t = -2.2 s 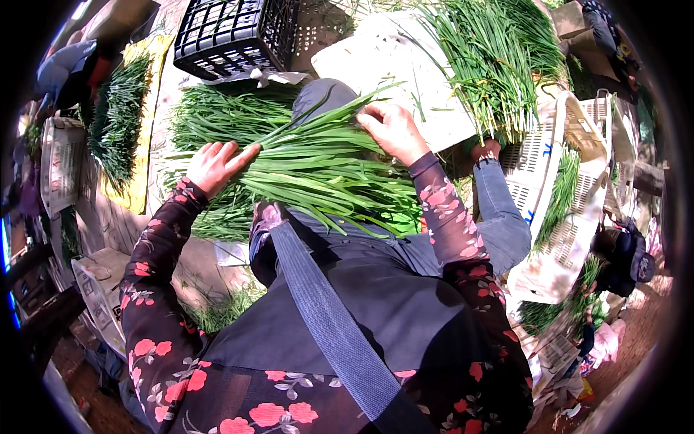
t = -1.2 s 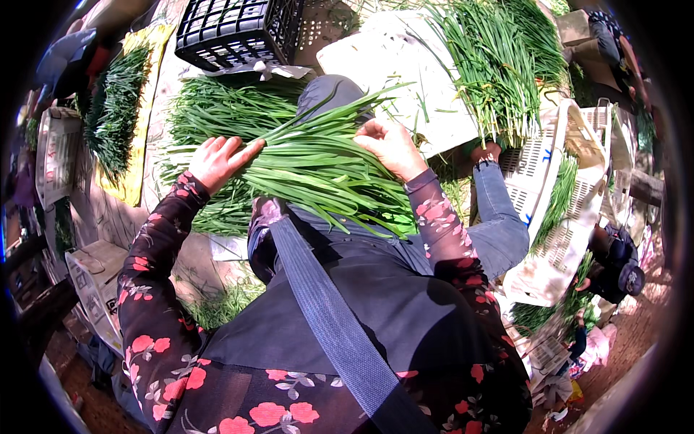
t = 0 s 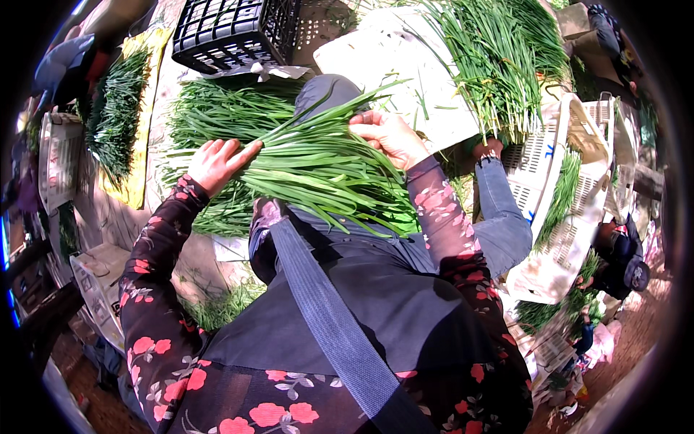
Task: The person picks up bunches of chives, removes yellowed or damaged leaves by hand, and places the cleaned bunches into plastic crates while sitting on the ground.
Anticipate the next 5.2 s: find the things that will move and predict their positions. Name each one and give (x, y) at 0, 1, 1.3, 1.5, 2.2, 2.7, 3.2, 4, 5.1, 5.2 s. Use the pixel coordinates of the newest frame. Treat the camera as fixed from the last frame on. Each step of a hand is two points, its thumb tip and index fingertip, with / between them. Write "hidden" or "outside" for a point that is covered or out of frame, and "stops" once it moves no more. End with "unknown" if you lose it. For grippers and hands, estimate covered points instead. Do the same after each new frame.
large bunch of green chives: (304, 163) (292, 171) (288, 171) (287, 171) (288, 171) (288, 168) (288, 167) (281, 164) (274, 164) (274, 164)
left hand: (238, 160)/(261, 142) (228, 217)/(246, 206) (222, 227)/(236, 216) (224, 227)/(237, 217) (225, 228)/(239, 217) (223, 226)/(237, 218) (224, 227)/(236, 221) stops
right hand: (355, 126)/(355, 125) (444, 152)/(446, 151) (452, 128)/(454, 133) (423, 132)/(422, 135) (405, 161)/(402, 156) (417, 153)/(411, 163) (376, 167)/(376, 170) (375, 172)/(373, 171) (355, 169)/(354, 160) (354, 167)/(351, 158)

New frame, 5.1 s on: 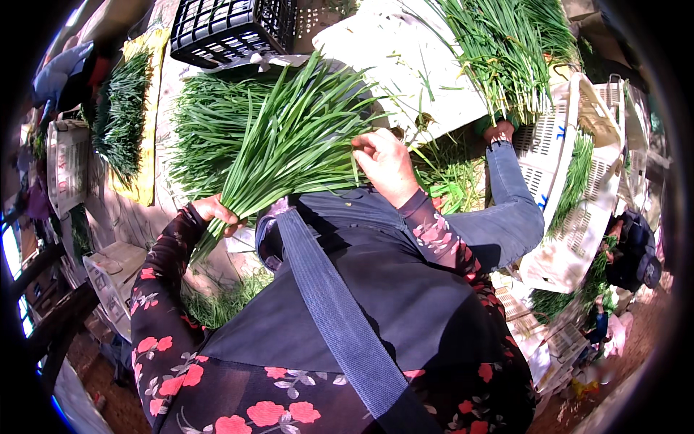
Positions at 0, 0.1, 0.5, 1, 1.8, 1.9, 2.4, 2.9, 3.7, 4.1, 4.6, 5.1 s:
large bunch of green chives: (278, 152) (278, 152) (278, 151) (279, 151) (280, 152) (279, 151) (279, 150) (279, 149) (296, 163) stops
right hand: (358, 152)/(357, 144) (357, 151)/(353, 141) (355, 152)/(354, 143) (395, 132)/(395, 130) (371, 143)/(371, 137) (374, 135)/(372, 129) (372, 130)/(373, 128) (370, 136)/(369, 131) (452, 135)/(451, 131) (389, 89)/(389, 84) (317, 92)/(324, 90) (350, 95)/(349, 93)

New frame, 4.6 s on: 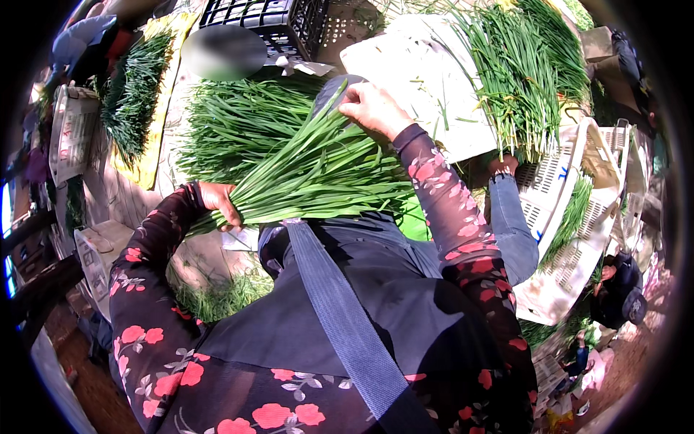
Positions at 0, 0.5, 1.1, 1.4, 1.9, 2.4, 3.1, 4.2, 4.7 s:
left hand: (234, 224)/(250, 215) (236, 224)/(251, 216) (236, 225)/(250, 218) (237, 225)/(250, 220) (235, 226)/(247, 222) (231, 228)/(239, 224) stops
right hand: (340, 106)/(347, 106) (373, 115)/(371, 113) (357, 115)/(358, 106) (358, 120)/(360, 112) (428, 94)/(418, 105) (398, 110)/(396, 106) (386, 118)/(384, 107) (371, 133)/(374, 136) (379, 113)/(383, 106)

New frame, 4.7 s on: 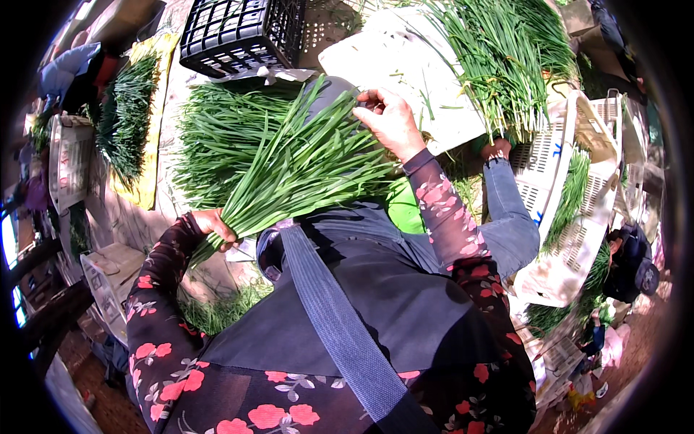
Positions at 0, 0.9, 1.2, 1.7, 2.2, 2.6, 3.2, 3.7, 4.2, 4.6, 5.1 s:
large bunch of green chives: (288, 175) (289, 175) (280, 164) (262, 160) (207, 130) (222, 134) (261, 107) (267, 106) hidden hidden hidden
left hand: (231, 240)/(239, 235) (231, 240)/(238, 235) (232, 236)/(242, 233) (238, 230)/(246, 227) (203, 200)/(216, 196) (233, 131)/(239, 125) (302, 89)/(307, 93) (243, 111)/(246, 114) (235, 123)/(237, 131) (346, 49)/(349, 46) (413, 159)/(413, 162)
right hand: (359, 111)/(363, 104) (366, 97)/(367, 89) (411, 105)/(412, 106) (431, 150)/(434, 150) (424, 149)/(428, 148) (436, 164)/(439, 160) (448, 183)/(449, 180) (439, 188)/(440, 185) (438, 179)/(442, 185) (526, 113)/(551, 125) (516, 109)/(530, 110)

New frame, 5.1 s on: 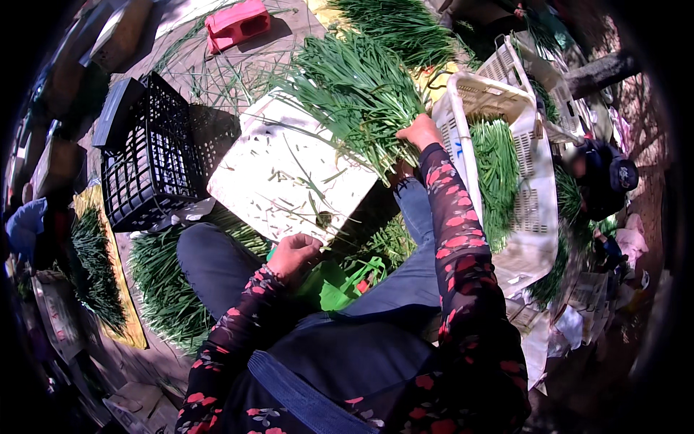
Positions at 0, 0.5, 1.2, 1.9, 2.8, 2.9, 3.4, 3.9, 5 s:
loose bunch of chives with yellowed leaves: (358, 95) (346, 83) (327, 122) stops
small bunch of a few chive stalks: hidden hidden hidden hidden hidden hidden hidden (415, 23) (324, 180)
left hand: (316, 247)/(318, 248) (317, 242)/(319, 243) (317, 245)/(318, 247) (289, 223)/(290, 218) (227, 213)/(219, 201) (228, 210)/(221, 199) (221, 218)/(214, 205) (217, 224)/(210, 212) (324, 180)/(338, 179)
right hand: (400, 137)/(417, 126) (392, 130)/(412, 116) (411, 146)/(412, 146) (432, 142)/(431, 146) (430, 81)/(433, 79) (426, 84)/(428, 82) (425, 84)/(428, 84) (440, 35)/(443, 33) (343, 221)/(347, 217)

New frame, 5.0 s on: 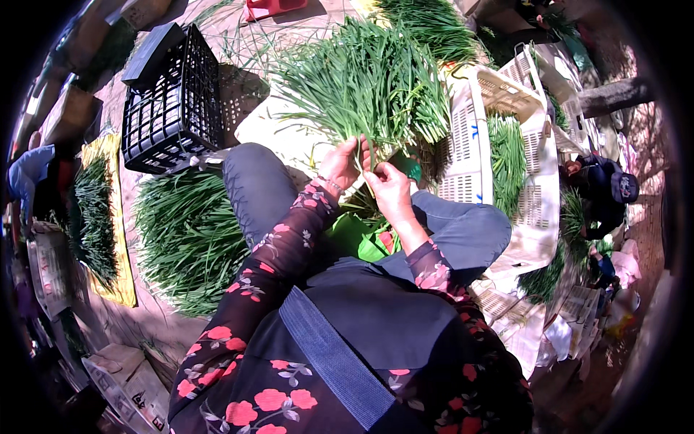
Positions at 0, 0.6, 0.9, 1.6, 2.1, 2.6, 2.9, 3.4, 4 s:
small bunch of a few chive stalks: (354, 136) (299, 154) (295, 163) (300, 162) (297, 178) (321, 166) (312, 161) (306, 171) (278, 158)
left hand: (353, 136)/(365, 137) (313, 137)/(315, 134) (309, 149)/(316, 145) (315, 147)/(322, 142) (318, 166)/(325, 162) (341, 160)/(351, 160) (324, 152)/(335, 147) (317, 163)/(334, 162) (296, 152)/(300, 150)
right hand: (367, 175)/(370, 173) (389, 159)/(397, 161) (375, 170)/(389, 168) (378, 160)/(379, 171) (382, 165)/(386, 165) (364, 192)/(370, 187) (384, 238)/(393, 238) (350, 187)/(348, 182) (350, 175)/(355, 179)

